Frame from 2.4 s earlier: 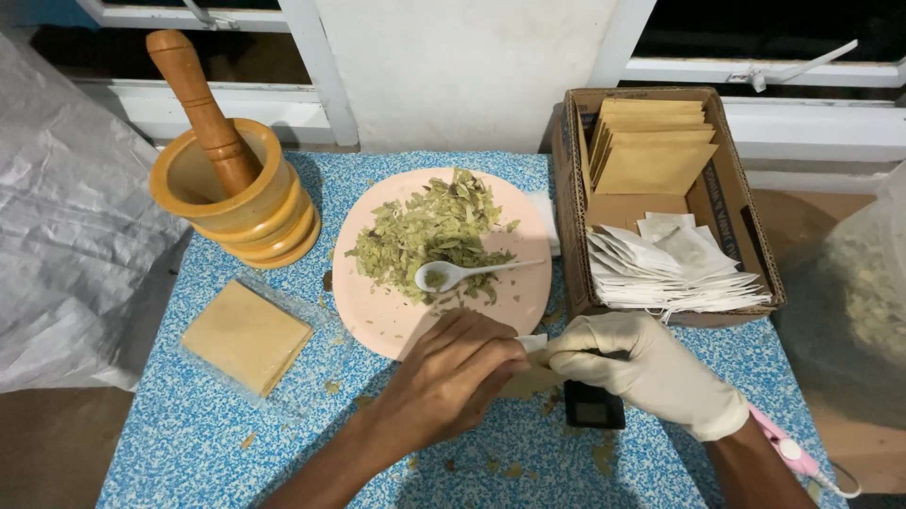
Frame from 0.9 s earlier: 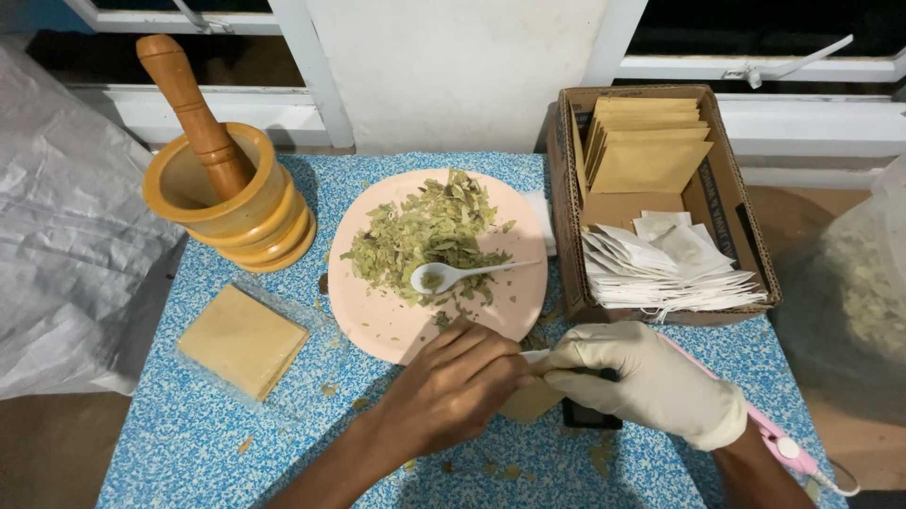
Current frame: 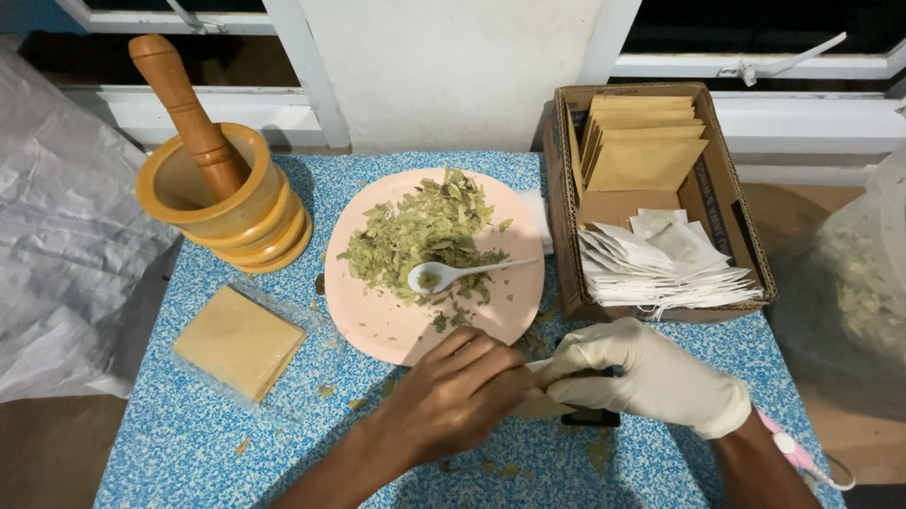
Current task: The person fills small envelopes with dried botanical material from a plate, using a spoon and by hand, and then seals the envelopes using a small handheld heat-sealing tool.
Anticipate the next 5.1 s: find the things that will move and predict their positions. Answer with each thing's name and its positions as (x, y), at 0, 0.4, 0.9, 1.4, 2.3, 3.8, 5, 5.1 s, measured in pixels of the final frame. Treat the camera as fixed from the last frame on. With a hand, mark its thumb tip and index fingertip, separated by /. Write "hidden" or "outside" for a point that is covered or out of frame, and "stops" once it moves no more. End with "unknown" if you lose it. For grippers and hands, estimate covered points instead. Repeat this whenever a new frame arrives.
brown paper envelope: (538, 400) (537, 402) (532, 380) (497, 261) (476, 274) (474, 277) (494, 273) (491, 275)
white filled tea bag: (538, 366) (540, 368) (521, 330) (446, 283) (459, 339) (459, 349) (396, 289) (393, 288)
left hand: (527, 383)/(530, 383) (533, 380)/(531, 384) (512, 367)/(521, 346) (466, 301)/(455, 301) (492, 321)/(476, 316) (477, 328)/(481, 319) (425, 267)/(426, 279) (422, 267)/(423, 278)
right hand: (553, 397)/(530, 384) (553, 395)/(538, 387) (567, 382)/(549, 374) (540, 308)/(515, 302) (506, 327)/(504, 303) (500, 333)/(491, 303) (536, 295)/(547, 279) (543, 293)/(553, 282)

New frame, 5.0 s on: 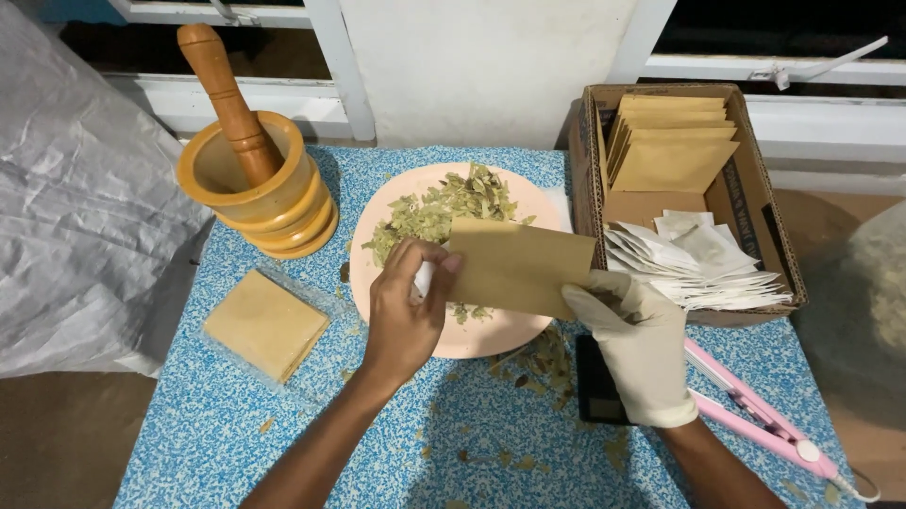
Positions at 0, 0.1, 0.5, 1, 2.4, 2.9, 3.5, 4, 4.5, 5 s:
brown paper envelope: (520, 267) (517, 268) (513, 263) (516, 262) (524, 295) (522, 299) (521, 294) (518, 295) (532, 275) (533, 268)
white filled tea bag: (423, 279) (421, 278) (423, 276) (424, 276) (458, 257) (453, 262) (449, 260) (448, 259) hidden hidden
right hand: (561, 290)/(572, 275) (567, 289)/(578, 278) (539, 293)/(557, 273) (566, 289)/(571, 278) (570, 298)/(559, 306) (566, 305)/(543, 300) (571, 307)/(546, 310) (565, 324)/(539, 301) (589, 320)/(561, 288) (595, 302)/(590, 302)

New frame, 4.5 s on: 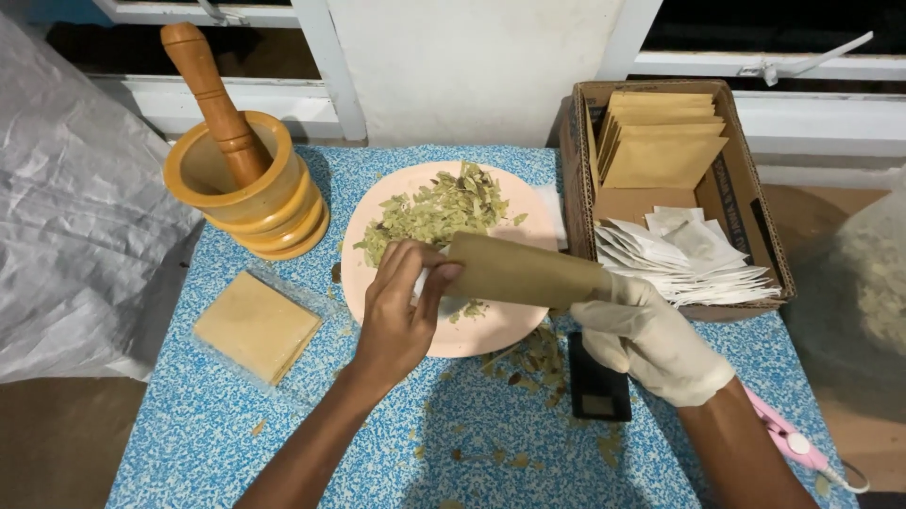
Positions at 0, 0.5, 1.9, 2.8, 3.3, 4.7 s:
brown paper envelope: (524, 273) (525, 266) (492, 329) (496, 334) (510, 356) (478, 308)
white filled tea bag: hidden hidden (519, 286) (512, 285) (535, 302) (543, 292)
left hand: (451, 267)/(451, 276) (445, 266)/(451, 276) (528, 374)/(512, 285) (522, 365)/(506, 298) (529, 384)/(530, 318) (525, 342)/(476, 266)
right hand: (581, 317)/(553, 286) (587, 299)/(581, 299) (522, 390)/(581, 402) (506, 403)/(472, 346) (515, 326)/(525, 268) (537, 313)/(548, 282)

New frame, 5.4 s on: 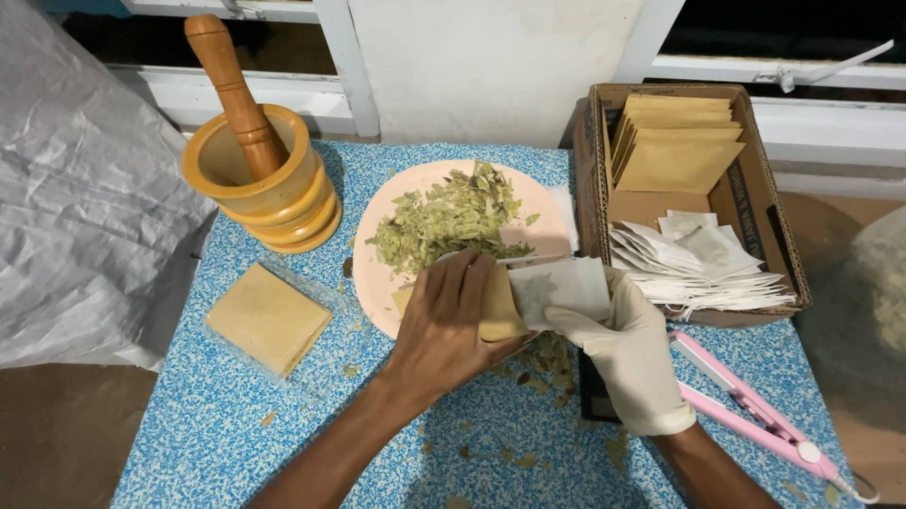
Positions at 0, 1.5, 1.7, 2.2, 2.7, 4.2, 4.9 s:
brown paper envelope: (491, 305) (496, 317) (500, 326) (514, 354) (519, 360) (519, 352) (518, 351)
white filled tea bag: (559, 291) (541, 308) (546, 320) (558, 333) (561, 336) hidden hidden
left hand: (536, 338)/(491, 262) (531, 355)/(503, 269) (533, 370)/(519, 284) (524, 379)/(536, 319) (540, 416)/(542, 318) (546, 390)/(540, 318) (549, 398)/(541, 312)
right hand: (551, 313)/(564, 272) (548, 362)/(557, 270) (553, 352)/(557, 320) (570, 333)/(545, 337) (590, 359)/(589, 330) (582, 351)/(585, 297) (562, 363)/(548, 366)

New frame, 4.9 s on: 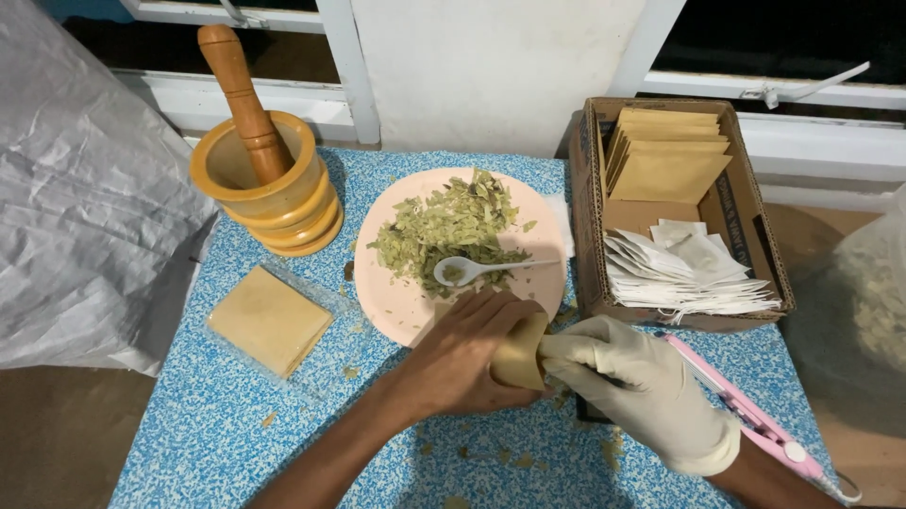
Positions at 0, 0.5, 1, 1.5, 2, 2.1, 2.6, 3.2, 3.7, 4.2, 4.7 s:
brown paper envelope: (517, 353) (526, 368) (516, 357) (517, 357) (517, 355) (518, 354) (527, 366) (518, 357) (523, 363) (529, 377) (519, 359)
left hand: (547, 399)/(538, 316) (545, 414)/(552, 330) (546, 401)/(539, 319) (546, 401)/(539, 319) (546, 399)/(540, 317) (545, 394)/(536, 318) (552, 408)/(551, 329) (554, 408)/(546, 326) (552, 407)/(549, 329) (545, 417)/(557, 337) (542, 404)/(544, 326)
right hand: (559, 365)/(545, 367) (555, 403)/(585, 418) (609, 357)/(565, 351) (577, 368)/(562, 347) (547, 359)/(574, 391) (554, 358)/(555, 384) (552, 371)/(578, 420) (607, 369)/(548, 347) (563, 391)/(582, 400) (573, 398)/(595, 418) (611, 374)/(553, 340)

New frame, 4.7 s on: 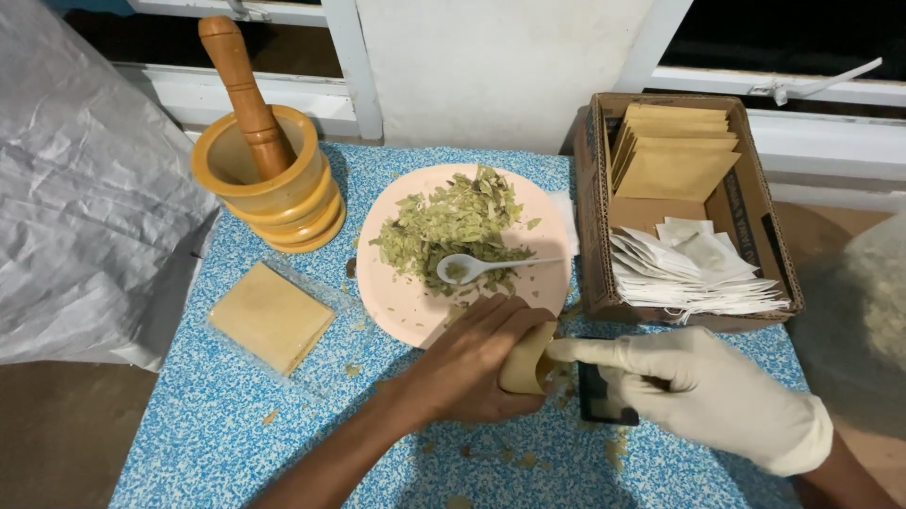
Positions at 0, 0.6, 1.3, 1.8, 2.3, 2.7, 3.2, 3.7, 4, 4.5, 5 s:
brown paper envelope: (524, 359) (527, 364) (523, 361) (521, 360) (519, 361) (524, 365) (523, 363) (521, 355) (507, 334) (500, 325) (509, 327)
left hand: (547, 405)/(549, 326) (548, 405)/(555, 330) (551, 402)/(551, 333) (553, 399)/(551, 337) (553, 399)/(550, 329) (557, 390)/(550, 350) (552, 400)/(550, 339) (546, 399)/(547, 323) (538, 367)/(523, 292) (547, 367)/(517, 278) (551, 384)/(522, 273)
right hand: (617, 375)/(558, 340) (586, 394)/(554, 376) (581, 394)/(539, 377) (592, 388)/(544, 366) (592, 375)/(550, 337) (583, 377)/(555, 374) (585, 384)/(559, 382) (612, 377)/(553, 352) (572, 348)/(583, 355) (547, 357)/(536, 354) (563, 340)/(533, 351)

